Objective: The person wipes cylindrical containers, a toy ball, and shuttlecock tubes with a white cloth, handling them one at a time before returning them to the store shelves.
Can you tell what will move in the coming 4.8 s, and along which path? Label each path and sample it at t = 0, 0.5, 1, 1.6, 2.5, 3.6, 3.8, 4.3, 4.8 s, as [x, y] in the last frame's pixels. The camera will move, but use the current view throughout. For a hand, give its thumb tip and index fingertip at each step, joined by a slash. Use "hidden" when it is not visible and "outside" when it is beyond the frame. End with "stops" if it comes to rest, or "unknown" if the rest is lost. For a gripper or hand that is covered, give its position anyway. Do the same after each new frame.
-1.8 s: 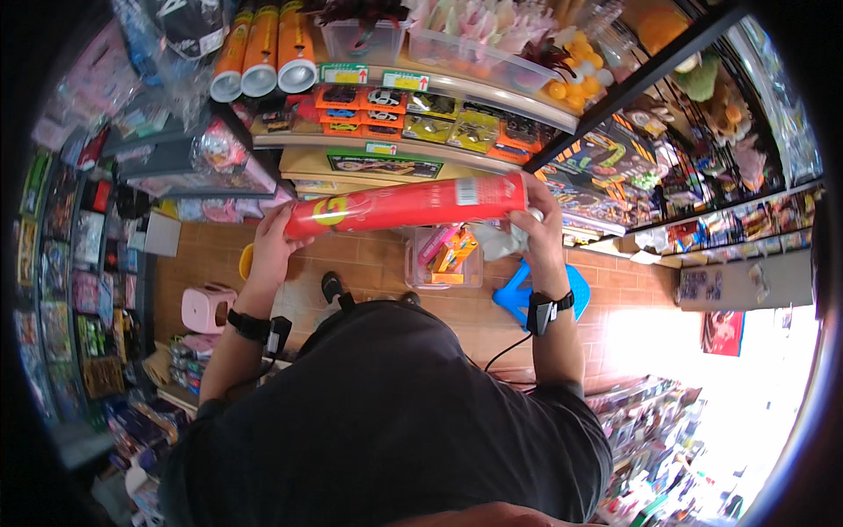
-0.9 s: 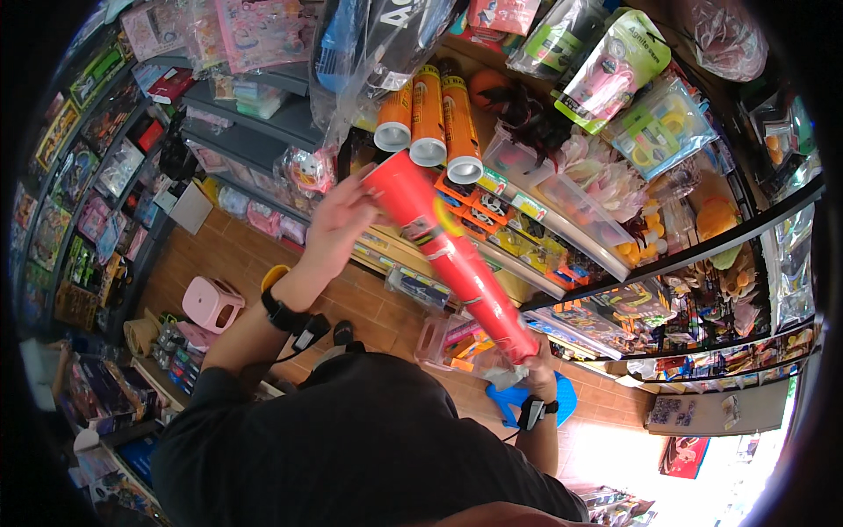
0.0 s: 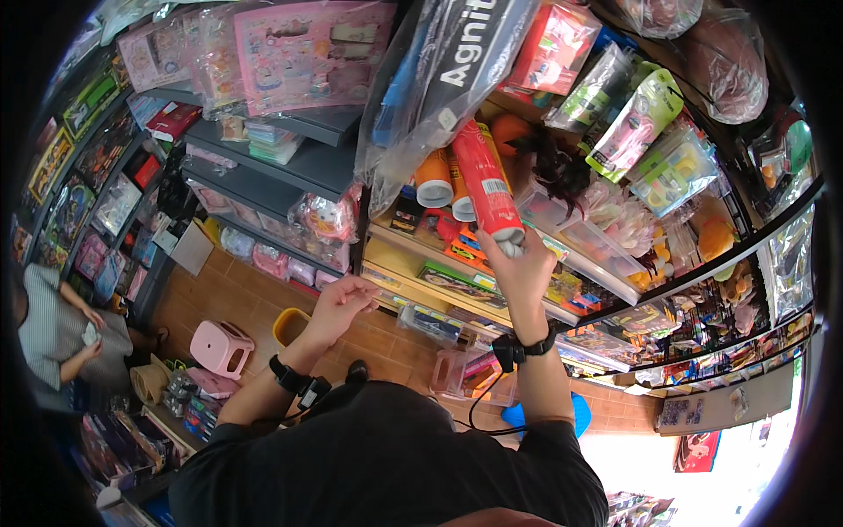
red shuttlecock tube: [485, 182] [464, 163] [462, 151] stops
pink shuttlecock tube: [479, 365] [479, 365] [479, 365] [479, 365] [504, 361] [554, 367] [567, 362] [552, 348] [526, 331]
white cloth: [512, 246] [513, 300] [512, 333] [519, 422] [532, 342] [585, 387] [601, 400] [610, 390] [596, 375]
left hand: [368, 292]/[377, 286] [367, 297]/[373, 294] [427, 262]/[436, 257] [501, 227]/[503, 216] [515, 393]/[508, 388] [534, 371]/[528, 364] [539, 355]/[524, 340] [511, 304]/[510, 312] [471, 283]/[471, 299]
right hand: [483, 234]/[510, 232] [458, 197]/[491, 204] [513, 311]/[515, 313] [526, 391]/[522, 398] [526, 341]/[535, 339] [588, 372]/[591, 369] [613, 382]/[609, 377] [622, 367]/[616, 359] [606, 343]/[596, 337]

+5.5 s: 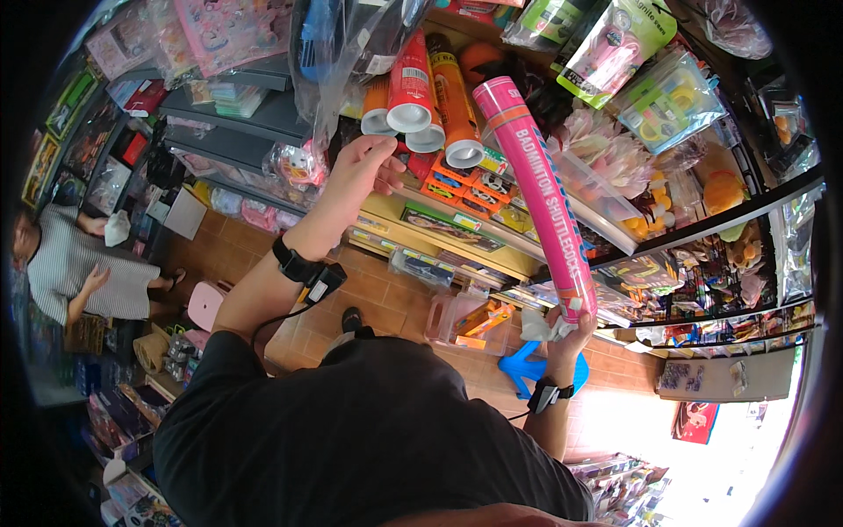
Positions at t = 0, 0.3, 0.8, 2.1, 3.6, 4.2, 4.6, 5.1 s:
red shuttlecock tube: [410, 83] [410, 83] [410, 83] [399, 83] [522, 158] [370, 227] [348, 252] [349, 255]
pink shuttlecock tube: [540, 195] [499, 169] [459, 102] [455, 91] stops
white cloth: [541, 325] [523, 294] [485, 192] [402, 159] [520, 316] [457, 338] [448, 336] [438, 324]
left hand: [392, 136]/[397, 141] [395, 117]/[400, 131] [390, 118]/[393, 136] [387, 131]/[392, 144] [364, 127]/[392, 114] [316, 211]/[332, 200] [290, 235]/[310, 234] [290, 242]/[308, 242]
right hand: [581, 310]/[569, 293] [529, 279]/[556, 262] [452, 170]/[503, 156] [396, 115]/[437, 92] [578, 301]/[542, 297] [452, 289]/[438, 305] [431, 290]/[425, 303] [428, 280]/[427, 291]

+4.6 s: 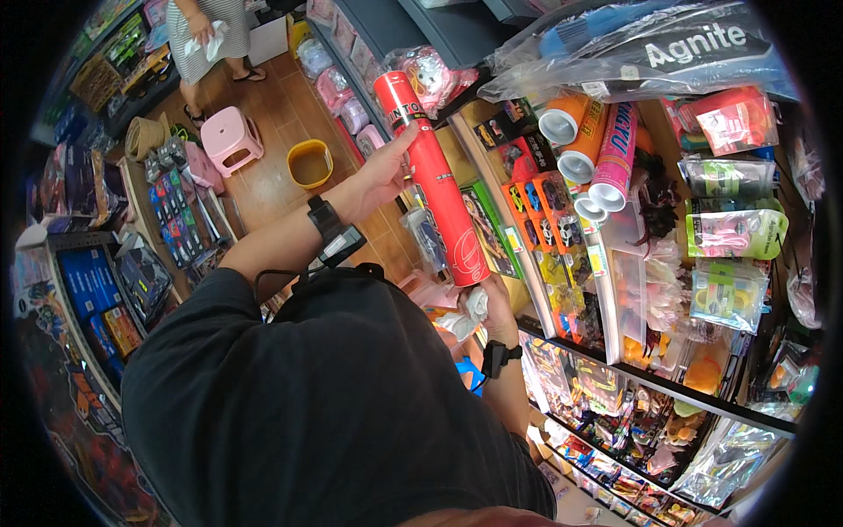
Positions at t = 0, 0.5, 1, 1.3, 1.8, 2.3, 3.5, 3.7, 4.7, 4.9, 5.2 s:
red shuttlecock tube: [432, 178] [430, 181] [451, 187] [475, 189] [630, 272] [635, 178] [609, 111] stops
white cloth: [465, 316] [467, 300] [484, 280] [506, 332] [590, 381] [643, 264] [671, 266] [689, 276] [520, 368] [479, 373] hidden
left hand: [413, 120]/[426, 136] [403, 126]/[413, 141] [425, 138]/[441, 146] [487, 157]/[498, 144] [580, 147]/[588, 143] [573, 103]/[578, 109] [611, 122]/[599, 118] [599, 137]/[587, 137] [520, 293]/[516, 289] [518, 313]/[514, 310] [525, 334]/[521, 331]
right hand: [483, 267]/[466, 274] [490, 258]/[480, 265] [495, 268]/[500, 237] [516, 312]/[538, 273] [618, 384]/[631, 373] [628, 215]/[682, 223] [703, 250]/[725, 266] [713, 248]/[740, 257] [535, 346]/[535, 339] [490, 360]/[488, 361] [459, 357]/[461, 350]

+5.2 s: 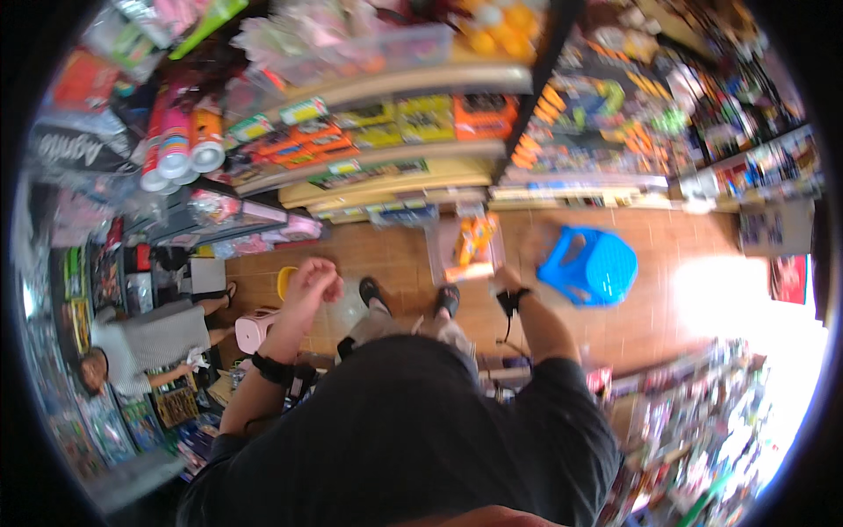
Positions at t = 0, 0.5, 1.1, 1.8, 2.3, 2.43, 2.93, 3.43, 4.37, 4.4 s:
white cloth: hidden hidden hidden hidden [513, 291] [513, 293] [477, 316] [401, 308] [227, 240] [227, 247]
long orange box: [469, 241] [469, 241] [483, 244] [486, 243] [498, 261] [491, 254] [442, 272] [348, 242] [259, 70] [260, 73]
left hand: [335, 271]/[336, 271] [324, 311]/[325, 313] [334, 306]/[336, 310] [328, 307]/[331, 311] [325, 304]/[330, 305] [327, 297]/[332, 297] [352, 312]/[341, 267] [240, 278]/[229, 245] [209, 277]/[214, 269] [209, 277]/[214, 269]
right hand: [489, 284]/[488, 274] [476, 243]/[491, 243] [476, 242]/[487, 239] [479, 249]/[493, 248] [517, 261]/[518, 270] [517, 261]/[513, 267] [480, 276]/[470, 274] [382, 285]/[375, 263] [212, 194]/[220, 190] [211, 206]/[221, 200]

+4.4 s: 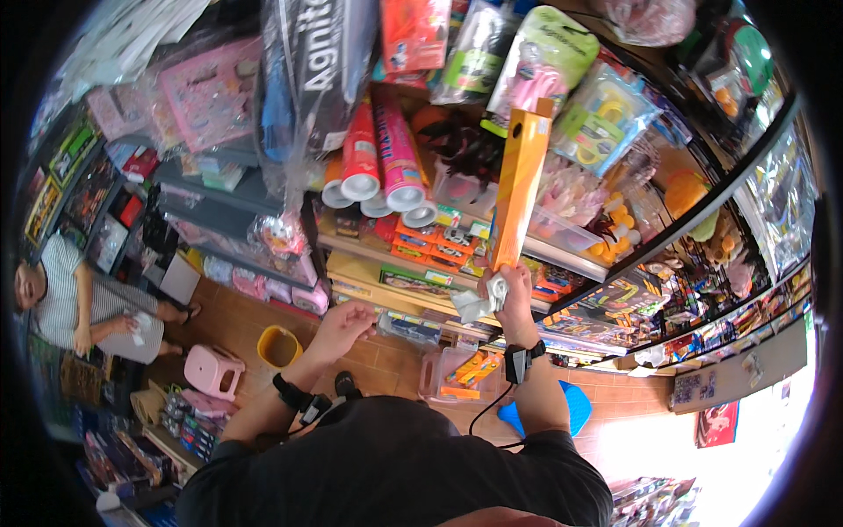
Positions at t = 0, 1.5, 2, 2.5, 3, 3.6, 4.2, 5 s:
white cloth: [479, 300] [427, 228] [427, 206] [430, 199] [476, 316] hidden hidden hidden
long orange box: [520, 187] [438, 145] [428, 136] [425, 130] [423, 138] stops
long orange box: hidden hidden hidden hidden [458, 360] [458, 360] [479, 353] [499, 359]
left hand: [370, 312]/[375, 306] [311, 291]/[316, 288] [317, 284]/[322, 282] [318, 287]/[323, 283] [356, 294]/[361, 292] [450, 323]/[450, 322] [461, 354]/[459, 353] [481, 356]/[475, 355]
right hand: [506, 266]/[489, 262] [441, 179]/[436, 188] [428, 152]/[433, 174] [431, 149]/[440, 160] [486, 287]/[486, 293] [489, 390]/[489, 394] [492, 343]/[497, 334] [506, 363]/[509, 367]

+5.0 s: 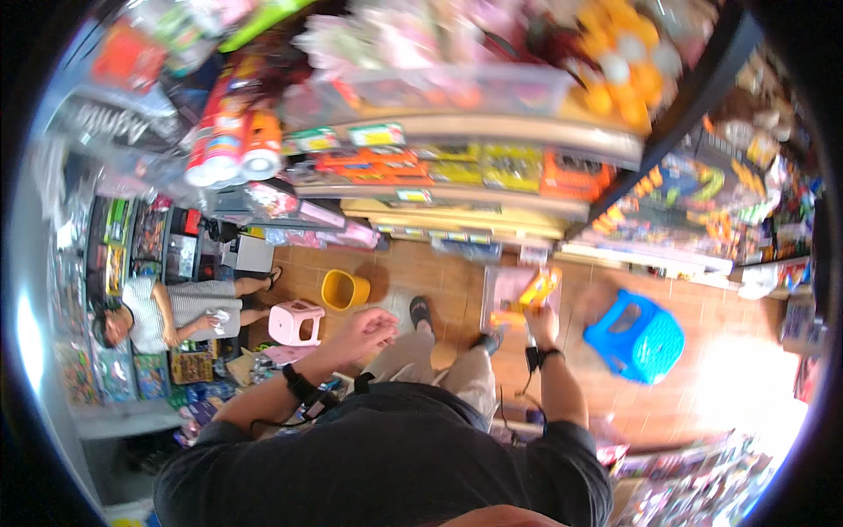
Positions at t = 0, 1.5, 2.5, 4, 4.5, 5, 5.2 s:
white cloth: hidden [172, 188] [464, 318] hidden hidden [542, 310] [543, 343]
long orange box: [535, 290] [204, 113] [214, 99] stops
long orange box: [508, 318] [508, 318] [508, 318] [521, 305] [520, 303] [528, 304] [522, 317]
left hand: [389, 325]/[392, 320] [195, 215]/[197, 181] [260, 243]/[260, 253] [406, 310]/[409, 308] [411, 314]/[413, 313] [419, 319]/[426, 314] [434, 311]/[445, 299]
right hand: [523, 303]/[533, 307] [167, 179]/[164, 163] [477, 285]/[487, 294] [495, 299]/[496, 297] [502, 300]/[502, 296] [544, 298]/[546, 287] [562, 307]/[556, 294]

